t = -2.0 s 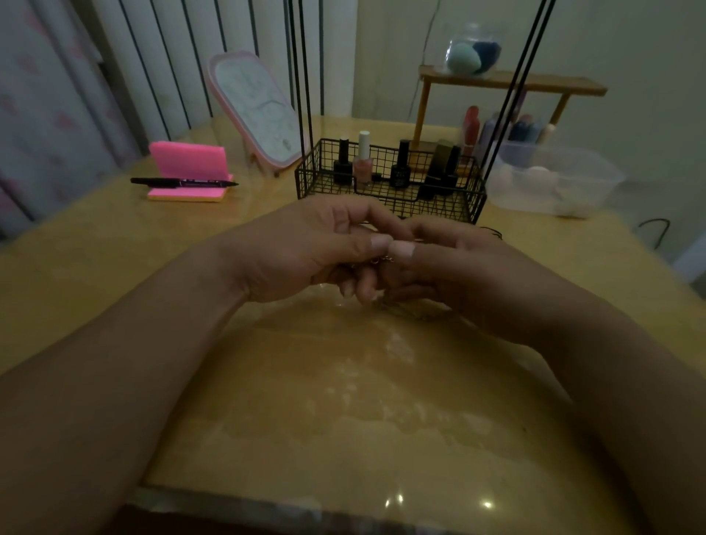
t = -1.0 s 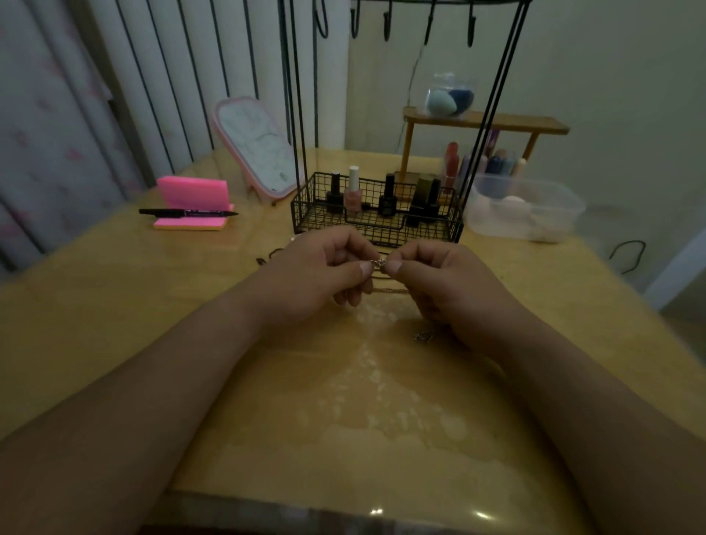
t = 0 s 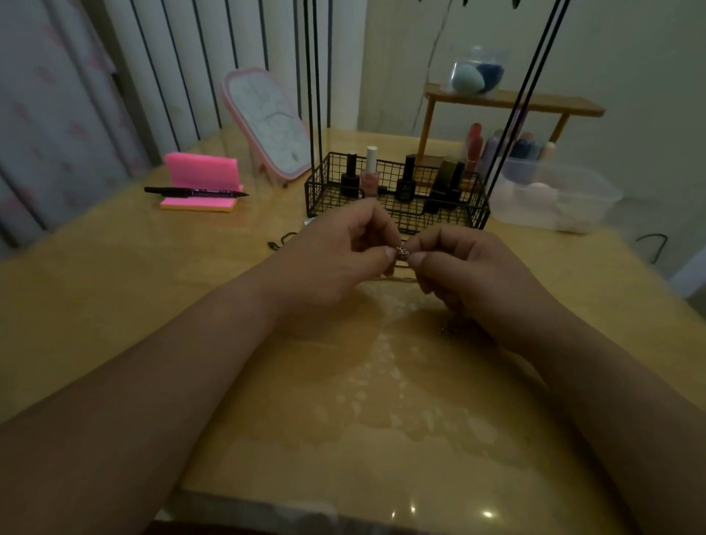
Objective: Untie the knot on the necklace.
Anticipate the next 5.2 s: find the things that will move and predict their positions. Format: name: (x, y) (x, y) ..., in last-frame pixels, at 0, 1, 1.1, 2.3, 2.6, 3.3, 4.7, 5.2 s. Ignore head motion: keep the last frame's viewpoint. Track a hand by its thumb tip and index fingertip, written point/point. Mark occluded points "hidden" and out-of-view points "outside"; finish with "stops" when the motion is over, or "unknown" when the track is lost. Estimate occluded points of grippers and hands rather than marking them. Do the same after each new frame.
left hand: (390, 256)/(395, 247) (399, 257)/(399, 254) (395, 255)/(398, 250) (385, 236)/(395, 223) (399, 251)/(396, 251) (391, 241)/(400, 241) (394, 263)/(398, 254) (380, 242)/(399, 242)
right hand: (412, 259)/(405, 261) (415, 258)/(414, 257) (413, 259)/(411, 260) (411, 256)/(406, 262) (416, 252)/(412, 256) (404, 258)/(403, 262) (404, 259)/(402, 261) (418, 245)/(417, 251)

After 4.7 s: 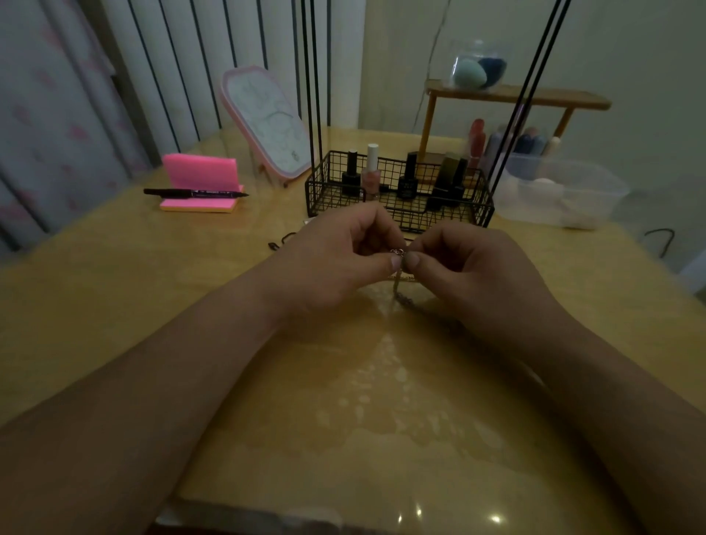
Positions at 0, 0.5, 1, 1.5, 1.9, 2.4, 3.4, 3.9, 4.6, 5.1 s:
silver chain necklace: (398, 258) (410, 255) (408, 257) (399, 265) (408, 264) (398, 273) (407, 254) (406, 256) (407, 264) (409, 264)
left hand: (397, 263)/(401, 253) (382, 242)/(401, 241) (397, 261)/(400, 257) (395, 259)/(394, 257) (400, 271)/(400, 260) (398, 257)/(399, 261) (390, 257)/(394, 261) (396, 266)/(396, 265) (396, 264)/(391, 268) (398, 264)/(398, 270)
right hand: (407, 259)/(404, 261) (421, 244)/(420, 251) (417, 248)/(413, 248) (409, 259)/(406, 252) (410, 264)/(414, 254) (407, 268)/(414, 250) (417, 257)/(414, 257) (415, 253)/(413, 264) (412, 262)/(411, 259) (415, 268)/(415, 268)

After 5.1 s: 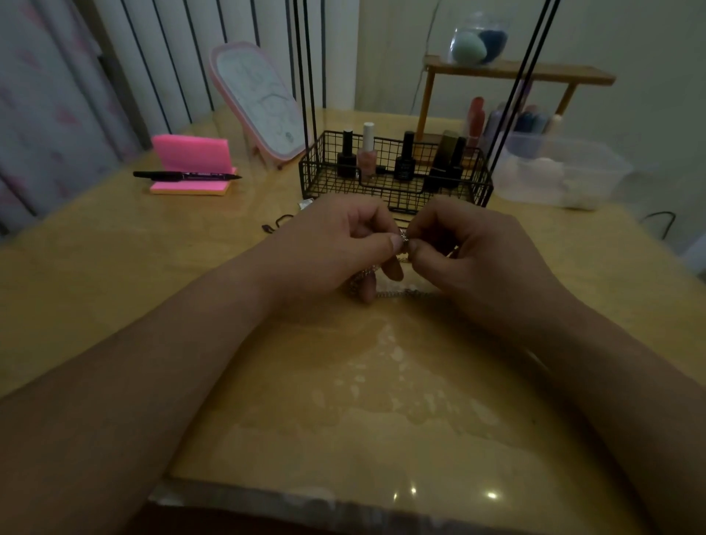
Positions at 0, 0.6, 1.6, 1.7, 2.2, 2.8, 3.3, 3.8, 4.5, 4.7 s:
silver chain necklace: (405, 243) (397, 240) (401, 247) (401, 245) (399, 236) (394, 236) (396, 236) (395, 237) (391, 227) (390, 230)
left hand: (393, 243)/(393, 249) (392, 239)/(388, 240) (397, 236)/(391, 232) (395, 240)/(395, 235) (384, 227)/(385, 230) (383, 231)/(382, 231) (383, 235)/(385, 225) (388, 232)/(395, 226) (371, 206)/(376, 198) (371, 198)/(383, 187)
right hand: (411, 247)/(411, 247) (407, 232)/(405, 232) (408, 234)/(406, 236) (405, 237)/(407, 237) (411, 233)/(408, 239) (417, 230)/(416, 241) (410, 243)/(404, 236) (410, 227)/(410, 225) (424, 222)/(405, 229) (414, 226)/(400, 238)

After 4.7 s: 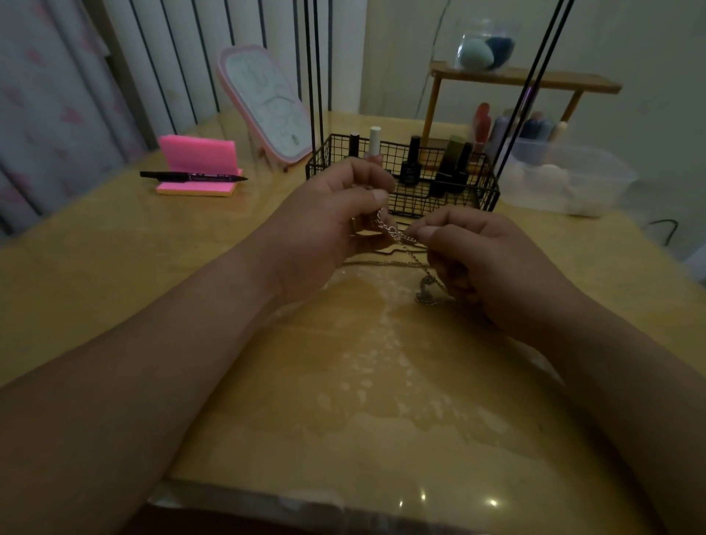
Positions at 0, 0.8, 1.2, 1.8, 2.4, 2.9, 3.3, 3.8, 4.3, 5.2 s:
silver chain necklace: (398, 235) (417, 243) (416, 225) (383, 234) (378, 251) (421, 252) (414, 249) (383, 273) (387, 263) (395, 252)
left hand: (379, 202)/(392, 192) (402, 232)/(411, 239) (385, 233)/(416, 218) (391, 181)/(427, 195) (316, 146)/(294, 173) (412, 276)/(420, 273) (401, 241)/(397, 257) (385, 268)/(399, 247) (390, 262)/(396, 265) (390, 262)/(392, 264)
right hand: (422, 231)/(407, 242) (447, 205)/(424, 223) (467, 187)/(452, 204) (425, 193)/(371, 232) (419, 268)/(395, 262) (447, 246)/(429, 236) (427, 254)/(415, 261) (387, 259)/(381, 276) (399, 249)/(391, 265) (402, 254)/(403, 257)

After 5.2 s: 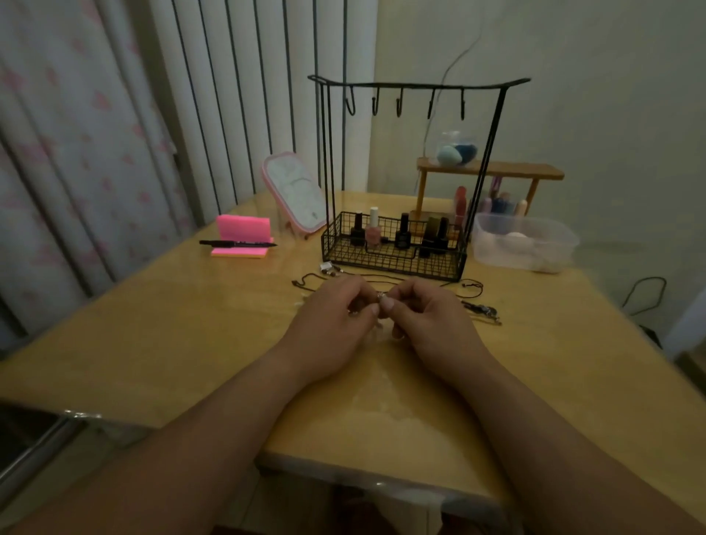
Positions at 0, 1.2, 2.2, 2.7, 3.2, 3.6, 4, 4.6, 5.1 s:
silver chain necklace: (379, 298) (377, 309) stops
left hand: (376, 306)/(377, 306) (375, 305)/(371, 313) (368, 308)/(367, 313) (368, 305)/(366, 314) (374, 313)/(367, 321) (374, 309)/(367, 318) (369, 312)/(363, 317) (372, 311)/(371, 317) (372, 309)/(370, 315)
right hand: (384, 299)/(385, 301) (381, 303)/(376, 309) (375, 317)/(374, 313) (376, 315)/(372, 314) (375, 322)/(374, 319) (377, 318)/(372, 316) stops

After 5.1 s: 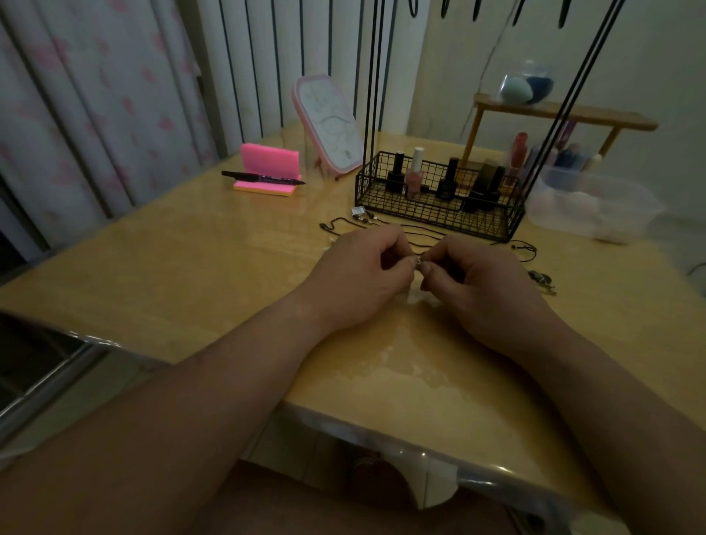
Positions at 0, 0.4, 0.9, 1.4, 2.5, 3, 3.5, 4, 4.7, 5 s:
left hand: (413, 260)/(410, 266) (410, 259)/(409, 261) (409, 264)/(410, 263) (415, 263)/(410, 268) (409, 255)/(408, 255) (409, 261)/(413, 258) (410, 271)/(417, 248) (414, 266)/(405, 252) (416, 261)/(417, 258) (415, 259)/(413, 253)
right hand: (423, 269)/(418, 268) (423, 264)/(419, 264) (427, 263)/(425, 265) (429, 253)/(424, 259) (426, 251)/(419, 264) (432, 250)/(425, 263) (422, 261)/(418, 267) (435, 250)/(430, 259) (430, 253)/(426, 259) (423, 260)/(425, 264)

